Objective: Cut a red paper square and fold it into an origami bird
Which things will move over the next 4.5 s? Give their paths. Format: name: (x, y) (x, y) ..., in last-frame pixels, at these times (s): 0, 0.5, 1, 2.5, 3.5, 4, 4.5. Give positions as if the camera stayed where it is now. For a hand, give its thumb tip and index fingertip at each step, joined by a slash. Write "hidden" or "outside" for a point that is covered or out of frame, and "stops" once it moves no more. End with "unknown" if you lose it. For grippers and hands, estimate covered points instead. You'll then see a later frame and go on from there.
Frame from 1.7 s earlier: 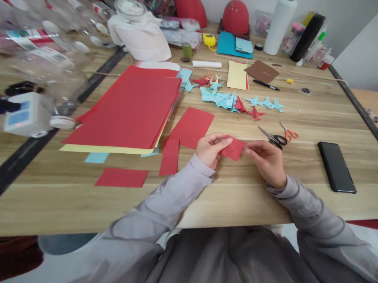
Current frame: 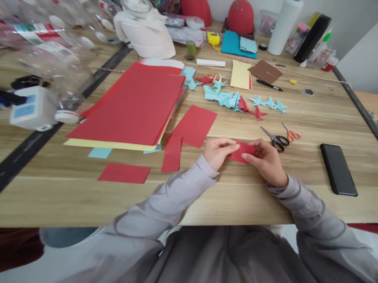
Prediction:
left hand: (243, 145)/(239, 146) (240, 139)/(236, 150) (242, 142)/(238, 144) (245, 142)/(242, 146) (247, 145)/(244, 151) (246, 145)/(240, 154) (246, 146)/(241, 153)
right hand: (241, 155)/(247, 149) (239, 159)/(246, 151) (242, 153)/(245, 146) (246, 153)/(238, 151) (239, 155)/(241, 156) (239, 155)/(243, 158) (239, 154)/(243, 160)

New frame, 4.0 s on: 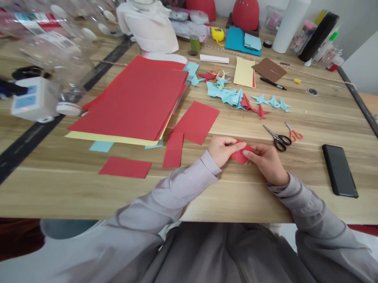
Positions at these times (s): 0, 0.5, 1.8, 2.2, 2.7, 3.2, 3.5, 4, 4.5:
left hand: (248, 143)/(242, 153) (249, 144)/(243, 152) (243, 134)/(239, 151) (253, 150)/(240, 156) (249, 140)/(241, 156) (252, 142)/(240, 153) (256, 156)/(247, 158) (256, 160)/(252, 161) (258, 167)/(253, 163)
right hand: (241, 153)/(244, 157) (242, 152)/(245, 158) (241, 156)/(245, 162) (241, 155)/(246, 163) (240, 156)/(246, 162) (246, 150)/(251, 158) (248, 148)/(252, 157) (246, 149)/(254, 158) (245, 151)/(257, 161)

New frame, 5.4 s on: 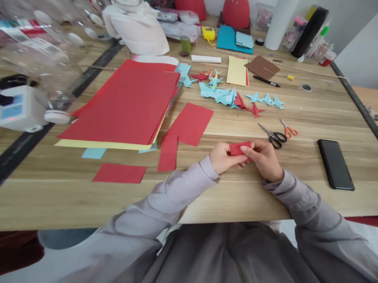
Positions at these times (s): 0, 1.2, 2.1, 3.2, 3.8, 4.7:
small folded red paper square: (240, 149) (242, 147) (249, 147) (246, 145) (240, 140) (241, 146)
left hand: (252, 160)/(248, 158) (254, 159)/(247, 162) (244, 147)/(240, 149) (241, 147)/(237, 149) (234, 141)/(231, 144) (240, 153)/(239, 155)
right hand: (242, 148)/(251, 158) (244, 143)/(247, 158) (238, 150)/(241, 155) (242, 153)/(241, 153) (243, 152)/(245, 156) (240, 150)/(241, 153)

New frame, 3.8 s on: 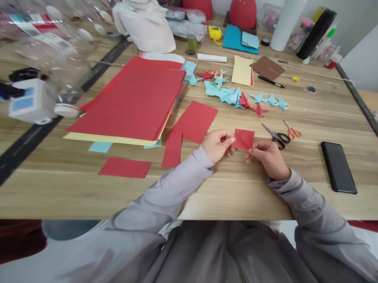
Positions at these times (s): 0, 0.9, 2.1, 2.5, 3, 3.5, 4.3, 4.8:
small folded red paper square: (244, 139) (245, 146) (244, 150) (242, 153) (243, 159) (245, 157) (245, 160) (242, 155)
left hand: (237, 140)/(235, 143) (243, 153)/(242, 154) (250, 152)/(243, 153) (244, 151)/(241, 153) (245, 155)/(242, 160) (243, 151)/(242, 153) (244, 154)/(243, 159) (239, 149)/(239, 153)
right hand: (246, 151)/(248, 156) (244, 149)/(245, 153) (244, 151)/(244, 156) (243, 154)/(246, 160) (244, 157)/(248, 163) (249, 154)/(250, 160) (242, 156)/(245, 162) (251, 155)/(243, 154)

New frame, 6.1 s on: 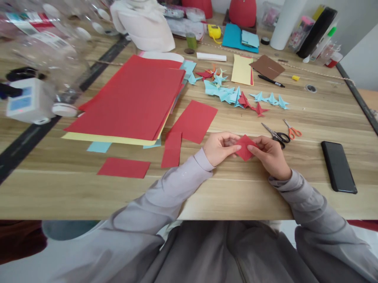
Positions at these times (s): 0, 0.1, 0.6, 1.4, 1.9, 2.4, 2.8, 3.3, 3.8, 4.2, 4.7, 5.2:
small folded red paper square: (245, 148) (245, 148) (244, 149) (245, 150) (244, 153) (246, 154) stops
left hand: (247, 148)/(242, 141) (247, 147)/(243, 142) (244, 145)/(241, 141) (245, 144)/(244, 139) (249, 144)/(245, 145) (251, 148)/(246, 147) (250, 153)/(245, 151) (251, 145)/(245, 154) (252, 148)/(246, 152) (247, 150)/(244, 149) (250, 151)/(242, 151) (248, 149)/(245, 149)
right hand: (247, 147)/(249, 147) (248, 146)/(247, 146) (247, 146)/(242, 142) (249, 145)/(249, 140) (247, 147)/(245, 144) (248, 146)/(248, 148) (243, 148)/(246, 150) (247, 145)/(248, 148) (247, 146)/(250, 152) stops

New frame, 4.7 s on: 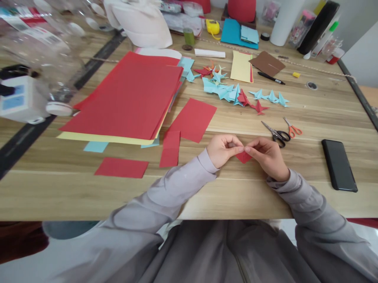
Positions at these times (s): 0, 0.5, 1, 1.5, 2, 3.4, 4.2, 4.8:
small folded red paper square: (244, 156) (245, 156) (245, 158) (248, 156) (247, 152) (250, 149) (246, 150) (246, 146)
left hand: (250, 150)/(242, 150) (248, 147)/(244, 148) (250, 149)/(244, 150) (248, 147)/(245, 147) (246, 144)/(243, 144) (246, 148)/(245, 140) (248, 153)/(248, 144) (244, 139)/(243, 140)
right hand: (244, 149)/(248, 151) (248, 146)/(249, 150) (246, 150)/(249, 153) (252, 145)/(258, 151) (252, 140)/(256, 150) (255, 138)/(255, 147) (245, 150)/(249, 145) (243, 151)/(246, 145)

